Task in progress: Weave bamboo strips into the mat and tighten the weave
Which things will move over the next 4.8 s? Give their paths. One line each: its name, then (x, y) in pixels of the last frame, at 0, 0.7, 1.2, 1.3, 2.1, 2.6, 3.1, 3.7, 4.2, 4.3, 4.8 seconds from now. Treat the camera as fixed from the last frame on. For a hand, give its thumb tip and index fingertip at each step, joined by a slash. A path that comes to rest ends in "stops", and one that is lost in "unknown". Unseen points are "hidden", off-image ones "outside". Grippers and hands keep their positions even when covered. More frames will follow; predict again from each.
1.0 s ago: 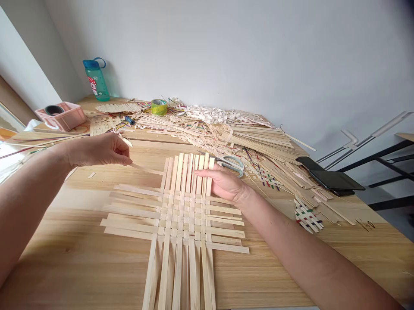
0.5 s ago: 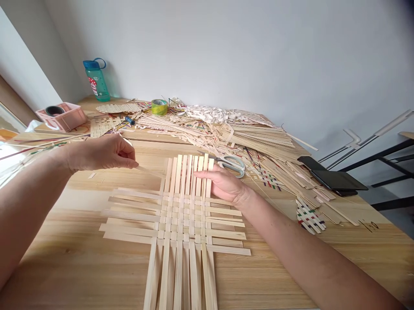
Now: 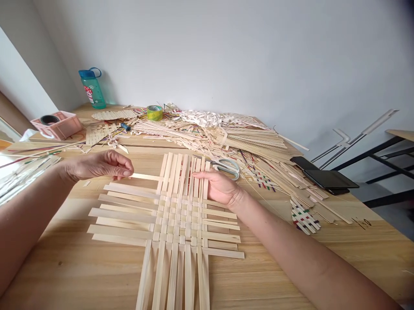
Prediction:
woven bamboo mat: (179, 220) (180, 228) (180, 230) (180, 232) (179, 232) (178, 229) (180, 232) (180, 231) (181, 232) (180, 230) (177, 234)
single bamboo strip: (146, 177) (151, 189) (155, 189) (156, 189) (157, 194) (156, 189) (161, 189) stops
left hand: (131, 174)/(125, 180) (148, 191)/(146, 193) (148, 191)/(150, 192) (149, 193)/(151, 193) (155, 195)/(147, 195) (150, 192)/(149, 194) (153, 192)/(152, 194) (154, 192)/(152, 193) (155, 192)/(153, 193) (154, 190)/(152, 191) (155, 189)/(151, 190)
right hand: (191, 176)/(187, 173) (187, 181)/(183, 178) (187, 181)/(184, 179) (186, 183)/(184, 181) (185, 184)/(183, 180) (186, 182)/(181, 179) (186, 187)/(180, 181) (194, 175)/(188, 173) (191, 165)/(183, 170) (194, 163)/(183, 168) (190, 176)/(176, 177)

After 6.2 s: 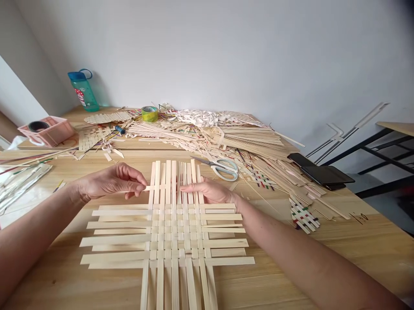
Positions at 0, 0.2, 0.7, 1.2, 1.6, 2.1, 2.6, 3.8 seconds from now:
left hand: (144, 190)/(146, 191) (143, 191)/(147, 190) (147, 193)/(146, 194) (150, 194)/(143, 193) (151, 195)/(145, 194) (149, 196)/(145, 195) (153, 194)/(150, 195) (147, 190)/(144, 194)
right hand: (179, 191)/(172, 188) (179, 191)/(172, 187) (179, 193)/(170, 188) (179, 193)/(174, 192) (180, 193)/(177, 191) (180, 192)/(178, 192) (179, 188)/(175, 187) (182, 182)/(182, 188)

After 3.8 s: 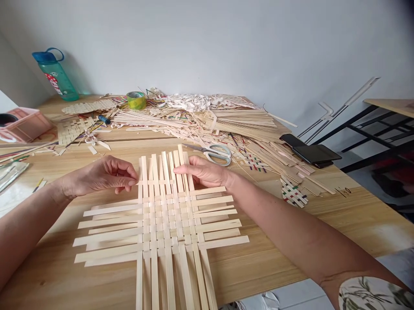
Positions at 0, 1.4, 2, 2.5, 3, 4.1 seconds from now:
woven bamboo mat: (168, 220) hidden (165, 212) (164, 212) (163, 212) (159, 213)
single bamboo strip: (148, 182) (148, 184) (143, 175) (145, 176) stops
left hand: (136, 183)/(133, 188) (138, 185)/(130, 187) (128, 179)/(128, 181) stops

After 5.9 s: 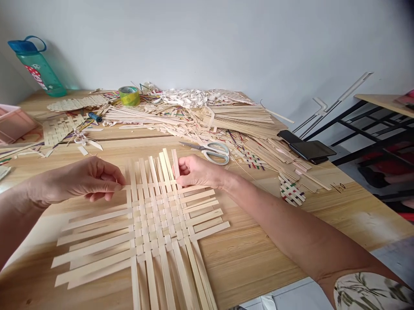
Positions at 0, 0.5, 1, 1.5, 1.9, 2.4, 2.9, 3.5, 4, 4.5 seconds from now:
woven bamboo mat: (159, 220) (159, 221) (160, 224) (159, 214) (163, 215) (162, 212) (173, 210) (168, 207) (171, 220) (168, 215)
single bamboo strip: (144, 186) (142, 184) (144, 186) (147, 179) (153, 181) (153, 183) (162, 185) (158, 180) (161, 181) (159, 184)
left hand: (123, 188)/(123, 193) (122, 184)/(123, 189) (125, 188)/(124, 193) (114, 183)/(120, 181) (126, 187)/(120, 196) (129, 189)/(126, 194) (127, 192)/(126, 195) (124, 186)/(124, 190) (125, 189)/(128, 192) (119, 193)/(126, 191)
right hand: (179, 185)/(176, 178) (177, 185)/(178, 178) (173, 176)/(179, 178) (172, 164)/(176, 172) (173, 163)/(177, 171) (172, 164)/(181, 173) (177, 166)/(190, 173) (176, 187)/(177, 161) (157, 243)/(153, 212) (158, 239)/(151, 211)

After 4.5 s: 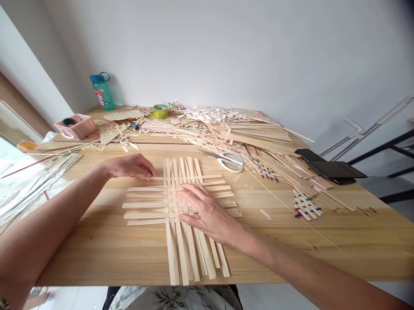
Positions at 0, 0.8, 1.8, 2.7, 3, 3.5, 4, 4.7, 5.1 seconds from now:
woven bamboo mat: (187, 201) (187, 202) (185, 199) (184, 204) (183, 205) (181, 193) (172, 184) (171, 184) (170, 181)
left hand: (152, 178)/(155, 179) (164, 173)/(171, 171) (165, 164)/(163, 157) (169, 164)/(168, 160) (171, 166)/(170, 161) (172, 157)/(172, 154) (168, 151)/(170, 149) (168, 149)/(169, 146) (172, 148)/(176, 144)
right hand: (178, 216)/(174, 196) (185, 197)/(192, 175) (200, 161)/(200, 156) (192, 161)/(191, 164) (190, 162)/(188, 164) (185, 152)/(183, 157) (180, 150)/(176, 154) (179, 150)/(175, 153) (180, 147)/(173, 154)

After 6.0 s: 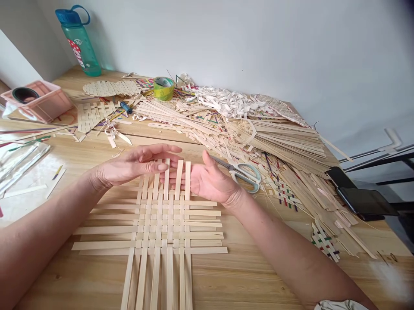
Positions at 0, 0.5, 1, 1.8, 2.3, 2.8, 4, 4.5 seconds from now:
woven bamboo mat: (162, 219) (161, 220) (164, 225) (166, 227) (165, 230) (167, 231) (170, 225) (171, 227)
left hand: (168, 167)/(181, 152) (165, 157)/(187, 151) (174, 172)/(197, 157) (154, 183)/(156, 186) (155, 192)/(153, 185) unknown
right hand: (203, 146)/(162, 164) (202, 143)/(161, 160) (200, 146)/(157, 167) (196, 151)/(157, 177) (197, 150)/(156, 176) (195, 159)/(159, 179) (188, 164)/(169, 177) (181, 176)/(171, 180)

